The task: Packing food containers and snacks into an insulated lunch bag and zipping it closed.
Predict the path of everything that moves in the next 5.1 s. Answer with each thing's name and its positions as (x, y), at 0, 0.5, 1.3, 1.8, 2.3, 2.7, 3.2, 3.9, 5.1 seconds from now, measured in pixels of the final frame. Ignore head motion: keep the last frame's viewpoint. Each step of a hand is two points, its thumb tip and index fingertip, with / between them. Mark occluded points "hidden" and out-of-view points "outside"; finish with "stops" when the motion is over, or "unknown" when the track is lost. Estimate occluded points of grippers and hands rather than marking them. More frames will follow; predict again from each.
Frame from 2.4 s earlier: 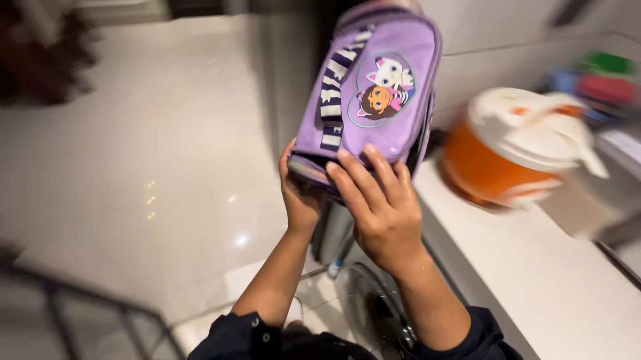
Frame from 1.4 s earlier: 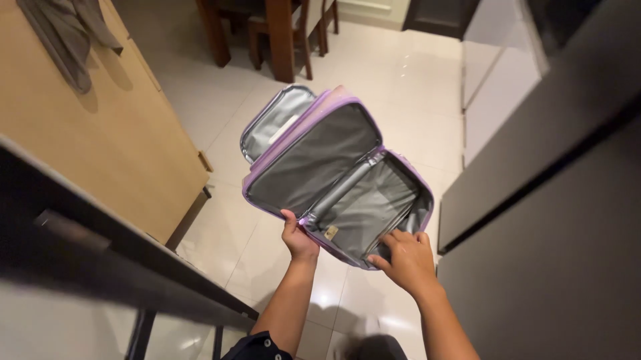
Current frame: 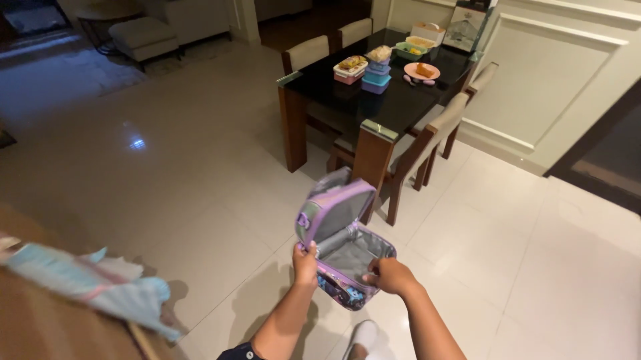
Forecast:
purple insulated lunch bag: (344, 240) (329, 161) (354, 120) (353, 107) (350, 96) (350, 96) (350, 96) (350, 96) (338, 108)
clear plastic bag of snacks: (379, 54) (379, 54) (389, 60) (394, 75) (396, 117) stops
small purple-lidded container: (379, 66) (379, 66) (379, 66) (379, 66) (379, 66) (376, 75) (393, 76) (400, 107) (398, 113)
large purple-lidded container: (377, 77) (377, 77) (377, 77) (377, 77) (377, 77) (372, 86) (388, 87) (397, 114) (393, 119)
left hand: (312, 240)/(310, 240) (304, 177)/(301, 180) (336, 129)/(332, 134) (343, 119)/(333, 135) (364, 116)/(362, 118) (365, 106)/(361, 98) (381, 108)/(379, 103) (395, 124)/(393, 130) (341, 125)/(344, 117)
right hand: (364, 279)/(371, 272) (358, 175)/(360, 174) (387, 83)/(398, 73) (390, 86)/(399, 76) (377, 104)/(389, 102) (374, 105)/(382, 109) (391, 110)/(399, 111) (407, 144)/(411, 142) (346, 126)/(346, 117)

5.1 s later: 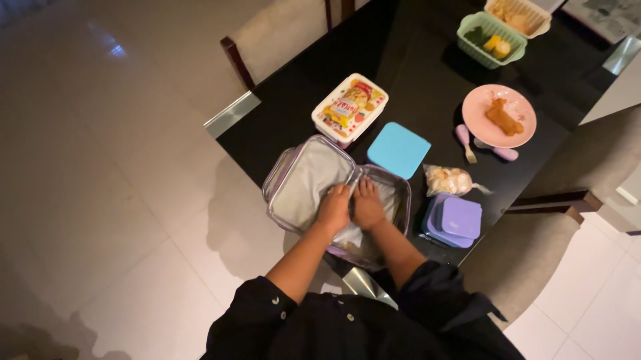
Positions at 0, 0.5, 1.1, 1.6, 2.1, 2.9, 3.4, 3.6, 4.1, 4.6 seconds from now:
purple insulated lunch bag: (335, 200) (338, 205) (332, 199) (333, 206) (336, 201) (343, 194) (300, 206) (272, 183) (256, 212) (220, 204)
left hand: (343, 208)/(350, 188) (343, 199)/(352, 184) (347, 207)/(358, 196) (343, 211)/(359, 198) (346, 208)/(357, 195) (344, 222)/(309, 222) (280, 230)/(268, 223) (243, 207)/(235, 208) (194, 248)/(217, 238) (193, 227)/(199, 224)
right hand: (354, 205)/(355, 182) (351, 264)/(346, 263) (356, 218)/(376, 195) (339, 238)/(343, 210) (327, 295)/(328, 290) (350, 230)/(347, 205) (336, 180)/(359, 162) (295, 181)/(302, 146) (279, 217)/(274, 219) (267, 210)/(264, 208)

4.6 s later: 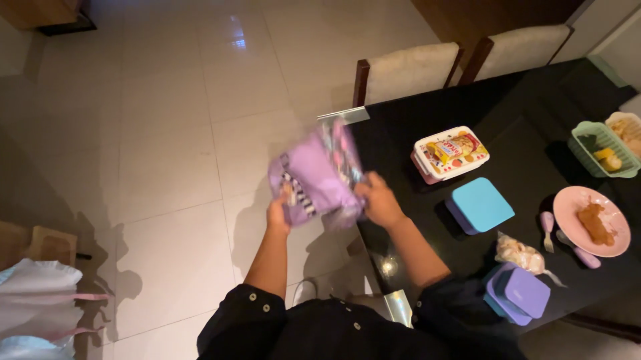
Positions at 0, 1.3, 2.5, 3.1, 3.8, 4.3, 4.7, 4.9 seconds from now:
purple insulated lunch bag: (319, 178) (400, 223) (422, 208) (419, 208) (423, 184) stops
small purple-lidded container: (527, 292) (527, 292) (527, 292) (527, 292) (496, 272) (478, 313) (463, 310) (493, 259)
blue-lidded container: (480, 206) (487, 206) (421, 249) (420, 250) (419, 260) (415, 228) stops
left hand: (288, 187)/(289, 188) (375, 197)/(364, 205) (404, 189)/(396, 187) (399, 196)/(359, 184) (444, 257)/(449, 242) (466, 297)/(483, 277) (438, 311)/(482, 294) (477, 272)/(499, 236)
right hand: (361, 198)/(360, 195) (491, 220)/(489, 238) (436, 250)/(448, 247) (427, 270)/(445, 246) (513, 271)/(531, 260) (473, 265)/(481, 250) (486, 266)/(492, 264) (523, 243)/(509, 245)

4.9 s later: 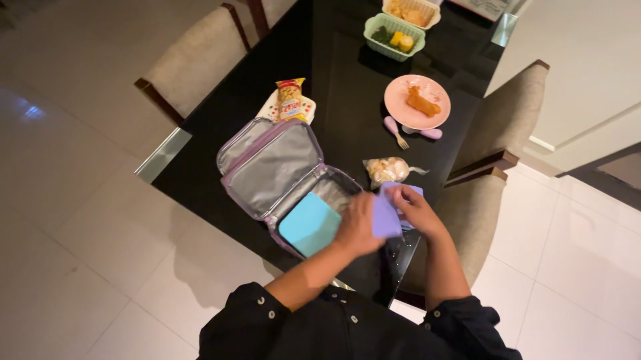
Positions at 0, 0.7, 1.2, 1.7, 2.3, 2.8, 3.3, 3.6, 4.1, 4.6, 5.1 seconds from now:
clear plastic bag of snacks: (387, 170) (387, 170) (379, 174) (334, 191) (357, 171) (384, 148) stops
small purple-lidded container: (384, 216) (330, 184) (307, 189) (299, 195) (357, 159) (404, 146) (414, 126) stops
pink-handled fork: (395, 132) (395, 132) (395, 132) (395, 132) (395, 132) (395, 132) (406, 148) (396, 158) (392, 123) (364, 152) (367, 155)
pink-handled spoon: (426, 132) (426, 132) (426, 132) (426, 132) (426, 132) (426, 132) (431, 148) (434, 154) (422, 123) (382, 152) (381, 151)
left hand: (380, 234)/(376, 197) (348, 215)/(316, 172) (328, 205)/(292, 182) (322, 209)/(282, 193) (367, 187)/(333, 155) (388, 192)/(375, 158) (401, 150)/(410, 145) (399, 147)/(398, 149) (388, 121)/(384, 122) (364, 157)/(353, 151) (345, 164)/(337, 152)
right hand: (395, 189)/(388, 193) (344, 179)/(350, 174) (389, 183)/(387, 162) (341, 203)/(344, 185) (374, 158)/(371, 149) (408, 155)/(410, 152) (435, 156)/(441, 153) (434, 171)/(439, 161) (412, 137)/(416, 135) (373, 163)/(382, 156) (371, 160)/(373, 154)

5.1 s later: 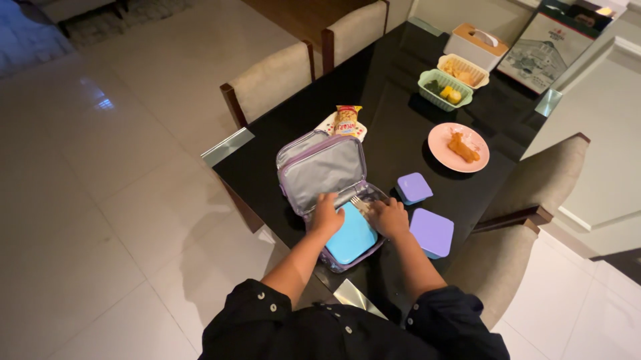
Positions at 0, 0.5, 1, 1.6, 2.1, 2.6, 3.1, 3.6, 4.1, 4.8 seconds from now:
purple insulated lunch bag: (330, 194) (316, 200) (311, 206) (334, 242) (328, 262) (330, 268) (334, 270) (320, 241) (315, 232) (330, 230)
pink-handled fork: (363, 207) (353, 223) (353, 223) hidden hidden hidden hidden hidden hidden hidden
pink-handled spoon: (379, 205) (368, 215) (368, 215) hidden hidden hidden hidden hidden hidden hidden
left hand: (342, 208)/(337, 195) (285, 200)/(274, 195) (266, 186)/(277, 200) (333, 203)/(325, 205) (341, 227)/(328, 219) (340, 234)/(334, 226) (342, 223)/(335, 224) (296, 196)/(295, 199) (353, 191)/(355, 193) (383, 238)/(379, 232)
right hand: (369, 210)/(374, 204) (298, 228)/(296, 223) (334, 188)/(337, 183) (376, 202)/(374, 204) (347, 214)/(330, 208) (350, 228)/(336, 222) (351, 218)/(349, 216) (354, 217)/(350, 216) (357, 234)/(356, 232) (382, 241)/(380, 242)

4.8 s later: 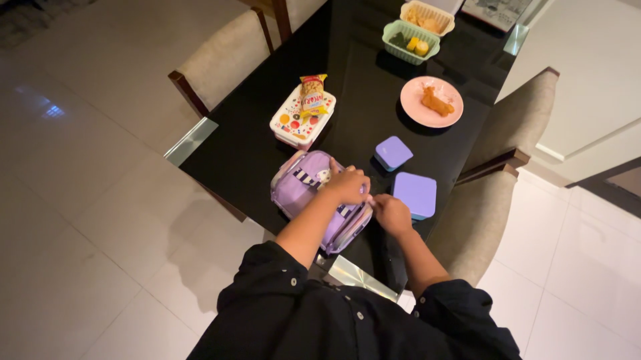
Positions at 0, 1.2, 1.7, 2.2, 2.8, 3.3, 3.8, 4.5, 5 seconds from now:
purple insulated lunch bag: (319, 200) (319, 186) (325, 196) (312, 195) (308, 188) (308, 198) (299, 221) (291, 218) (296, 205)
small purple-lidded container: (393, 153) (393, 153) (393, 153) (393, 153) (393, 153) (393, 153) (368, 178) (267, 202) hidden
large purple-lidded container: (414, 195) (414, 195) (414, 195) (396, 204) (321, 175) (291, 226) stops
left hand: (371, 198)/(367, 193) (355, 206)/(363, 185) (326, 239)/(351, 232) (321, 188)/(309, 175) (263, 152)/(252, 151) (275, 163)/(268, 163) (342, 222)/(294, 182) (258, 199)/(255, 174) (262, 175)/(263, 165)
right hand: (370, 202)/(369, 203) (367, 219)/(369, 222) (368, 195)/(368, 197) (386, 195)/(427, 206) (327, 158)/(351, 141) (335, 169)/(351, 157) (360, 187)/(392, 166) (295, 197)/(288, 180) (318, 173)/(312, 169)

